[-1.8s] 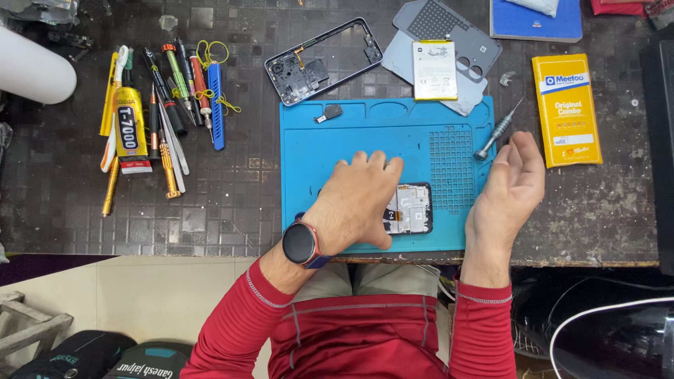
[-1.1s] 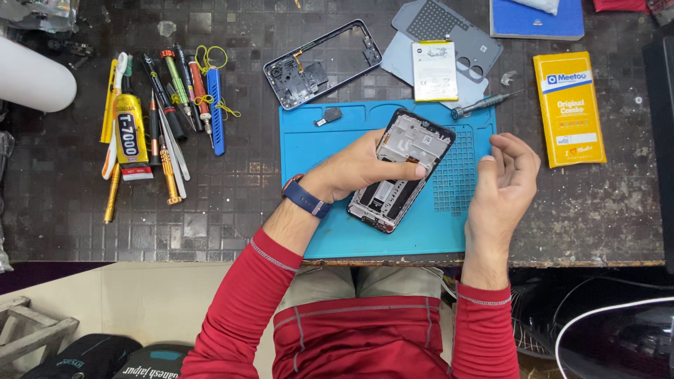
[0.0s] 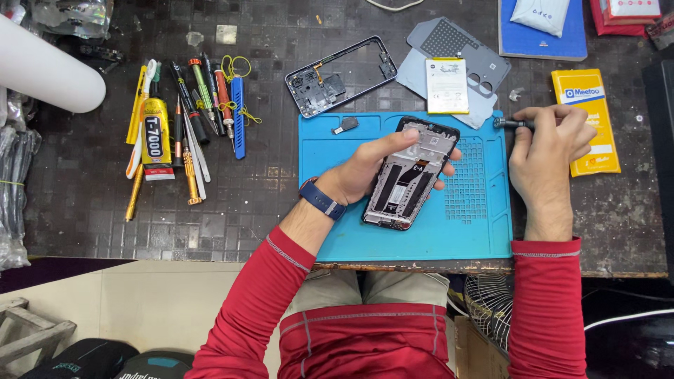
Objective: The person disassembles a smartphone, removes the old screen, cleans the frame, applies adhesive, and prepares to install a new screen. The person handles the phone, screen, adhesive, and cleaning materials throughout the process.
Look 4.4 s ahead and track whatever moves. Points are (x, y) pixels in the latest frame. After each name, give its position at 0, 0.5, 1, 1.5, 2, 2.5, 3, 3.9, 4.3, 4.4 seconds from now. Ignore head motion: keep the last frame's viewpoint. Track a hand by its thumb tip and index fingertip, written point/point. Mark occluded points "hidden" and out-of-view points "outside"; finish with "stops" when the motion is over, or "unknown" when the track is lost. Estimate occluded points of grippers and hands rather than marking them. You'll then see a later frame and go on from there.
smartphone display and frame assembly: (411, 174) (409, 165) (408, 171) (400, 175) (399, 176) (398, 176) (400, 178) (402, 177) (384, 172) (384, 171)
left hand: (414, 130)/(455, 146) (399, 116)/(447, 135) (395, 104)/(443, 132) (387, 111)/(435, 140) (380, 108)/(434, 137) (381, 106)/(434, 137) (383, 107)/(433, 142) (390, 106)/(428, 135) (364, 101)/(393, 132) (362, 106)/(391, 132)
right hand: (523, 133)/(520, 129) (525, 135)/(531, 127) (434, 168)/(435, 144) (415, 171)/(423, 163) (425, 183)/(432, 182) (423, 190)/(433, 184) (407, 232)/(402, 176) (409, 225)/(406, 177) (426, 203)/(421, 171) (431, 206)/(421, 173)

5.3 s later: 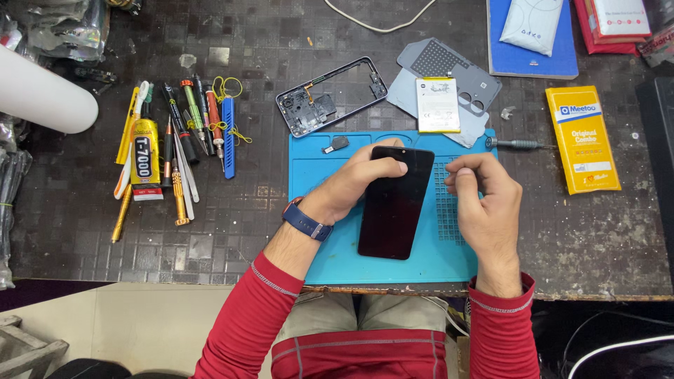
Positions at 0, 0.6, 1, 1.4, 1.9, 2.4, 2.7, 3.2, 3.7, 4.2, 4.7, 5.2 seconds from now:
smartphone display and frame assembly: (395, 203) (399, 208) (398, 209) (399, 211) (396, 215) (396, 215) (397, 214) (397, 217) stops
black ESD Plus card with pale blue back: (410, 97) (410, 97) (410, 97) (410, 97) (410, 97) (410, 97) (410, 97) (410, 97) (409, 99) (409, 97) (411, 100) (486, 85)
white phone battery with yellow edges: (438, 104) (438, 104) (438, 104) (438, 104) (438, 104) (438, 104) (438, 104) (438, 104) (438, 104) (435, 100) (437, 100) (414, 99)
grey phone back cover: (452, 69) (452, 69) (452, 69) (452, 69) (452, 69) (452, 69) (452, 69) (452, 69) (448, 72) (443, 68) (447, 69) (415, 63)
left hand: (404, 167)/(402, 170) (394, 147)/(425, 176) (407, 164)/(411, 184) (391, 155)/(430, 168) (391, 162)/(440, 185) (401, 163)/(443, 183) (402, 163)/(442, 183) (403, 164)/(441, 184) stops
right hand: (465, 169)/(452, 168) (462, 168)/(450, 168) (457, 169)/(449, 169) (457, 170)/(449, 166) (456, 168)/(452, 165) (457, 149)/(483, 96) (454, 151)/(483, 100) (454, 148)/(471, 108) (473, 127)/(479, 99) (455, 144)/(468, 111) (485, 118)/(486, 116) (546, 109)/(535, 103)

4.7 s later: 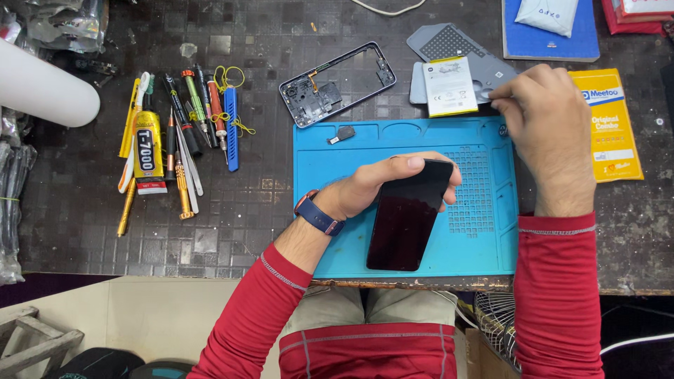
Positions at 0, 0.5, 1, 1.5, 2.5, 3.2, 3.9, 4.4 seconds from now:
smartphone display and frame assembly: (408, 215) (406, 214) (407, 214) (406, 215) (401, 210) (397, 196) (405, 217) (413, 206)
black ESD Plus card with pale blue back: (421, 86) (504, 70) (513, 113) (505, 112) (466, 155) (452, 119) (536, 101) (526, 84)
white phone battery with yellow edges: (450, 86) (428, 85) stops
grey phone back cover: (462, 53) (428, 46) stops
left hand: (417, 160)/(456, 180) (417, 157)/(454, 180) (416, 156)/(458, 150) (414, 156)/(454, 141) (386, 127)/(451, 164) (355, 119)/(427, 148) (406, 134)/(458, 183) (395, 144)/(452, 150)
right hand: (501, 105)/(502, 102) (568, 95)/(557, 88) (569, 83)/(583, 78) (559, 84)/(576, 80) (568, 97)/(484, 127) (457, 202)/(427, 177) (489, 108)/(481, 105) (476, 123)/(481, 110)

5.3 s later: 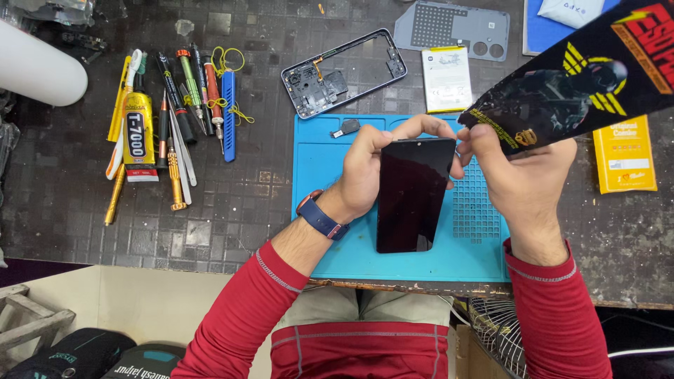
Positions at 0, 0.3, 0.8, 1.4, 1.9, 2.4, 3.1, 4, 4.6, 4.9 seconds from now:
smartphone display and frame assembly: (414, 196) (414, 194) (415, 193) (415, 194) (416, 194) (413, 196) (413, 201) (411, 207) (406, 217) (406, 212)
black ESD Plus card with pale blue back: (574, 82) (504, 186) (544, 83) (537, 77) (536, 75) (468, 121) (486, 108) (455, 177) (436, 182) (456, 177)
left hand: (390, 132)/(450, 140) (389, 130)/(442, 137) (392, 131)/(442, 136) (391, 133)/(447, 134) (393, 135)/(442, 140) (393, 135)/(434, 135) (396, 136)/(434, 140) (401, 138)/(443, 147) (425, 157)/(429, 173) (407, 137)/(425, 159)
right hand: (478, 125)/(475, 126) (465, 141)/(471, 126) (465, 132)/(465, 135) (465, 131)/(464, 125) (464, 135)/(465, 126) (453, 138)/(465, 126) (439, 143)/(444, 131) (421, 161)/(439, 136) (415, 171)/(433, 144) (420, 164)/(427, 146)

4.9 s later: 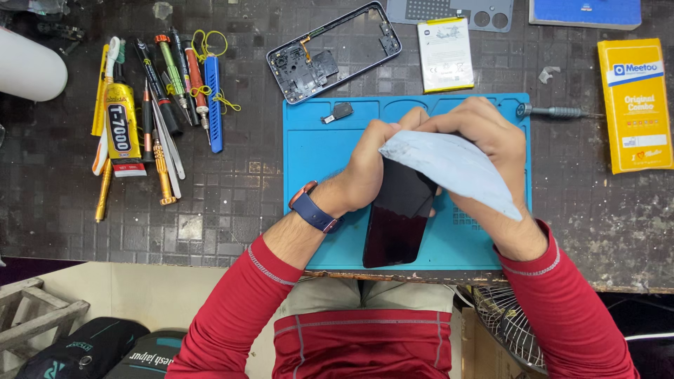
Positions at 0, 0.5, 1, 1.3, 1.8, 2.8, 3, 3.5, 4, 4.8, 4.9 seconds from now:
smartphone display and frame assembly: (400, 204) (397, 202) (405, 200) (404, 200) (405, 188) (408, 213) (400, 216) (400, 217) (392, 220) (397, 213) (398, 212)
black ESD Plus card with pale blue back: (453, 166) (437, 107) (451, 110) (444, 125) (512, 64) (558, 118) (572, 206) (562, 181) (466, 246) (556, 128) (541, 106)
left hand: (399, 124)/(420, 147) (398, 113)/(442, 143) (374, 97)/(453, 132) (370, 98)/(450, 130) (393, 121)/(456, 114) (426, 163)/(473, 157) (425, 165)/(469, 156) (429, 158)/(462, 153) (426, 153)/(458, 146) (423, 145)/(447, 151) (422, 145)/(444, 152)
right hand: (414, 154)/(421, 133) (416, 141)/(419, 127) (419, 137)/(424, 122) (419, 135)/(428, 127) (437, 126)/(442, 110) (476, 144)/(472, 134) (470, 170)/(465, 146) (447, 154)/(458, 146) (440, 162)/(452, 141) (438, 135)/(441, 137) (446, 140)/(442, 137)

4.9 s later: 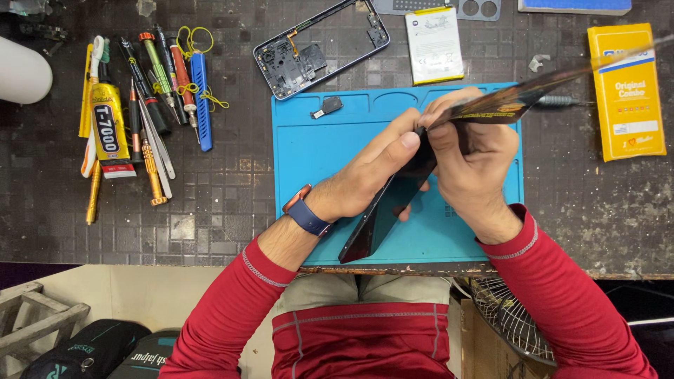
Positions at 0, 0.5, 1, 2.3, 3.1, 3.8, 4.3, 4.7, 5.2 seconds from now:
smartphone display and frame assembly: (388, 204) (386, 205) (391, 196) (386, 188) (377, 202) (357, 173) (431, 207) (425, 199) (388, 195)
black ESD Plus card with pale blue back: (532, 89) (503, 113) (536, 40) outside (546, 84) (453, 139) (614, 187) (612, 248) (569, 232)
left hand: (409, 134)/(434, 140) (410, 131)/(434, 144) (412, 130)/(442, 144) (403, 124)/(437, 136) (415, 195)/(442, 150) (382, 153)/(385, 110) (424, 216)/(434, 198) (427, 212)/(441, 188) (394, 203)/(450, 171)
right hand: (435, 128)/(431, 125) (425, 128)/(429, 126) (465, 108)/(457, 112) (553, 79)/(553, 76) (620, 51)/(589, 55) (457, 185)/(460, 163) (501, 190)/(513, 177) (487, 205)/(499, 202) (469, 188)/(486, 184)

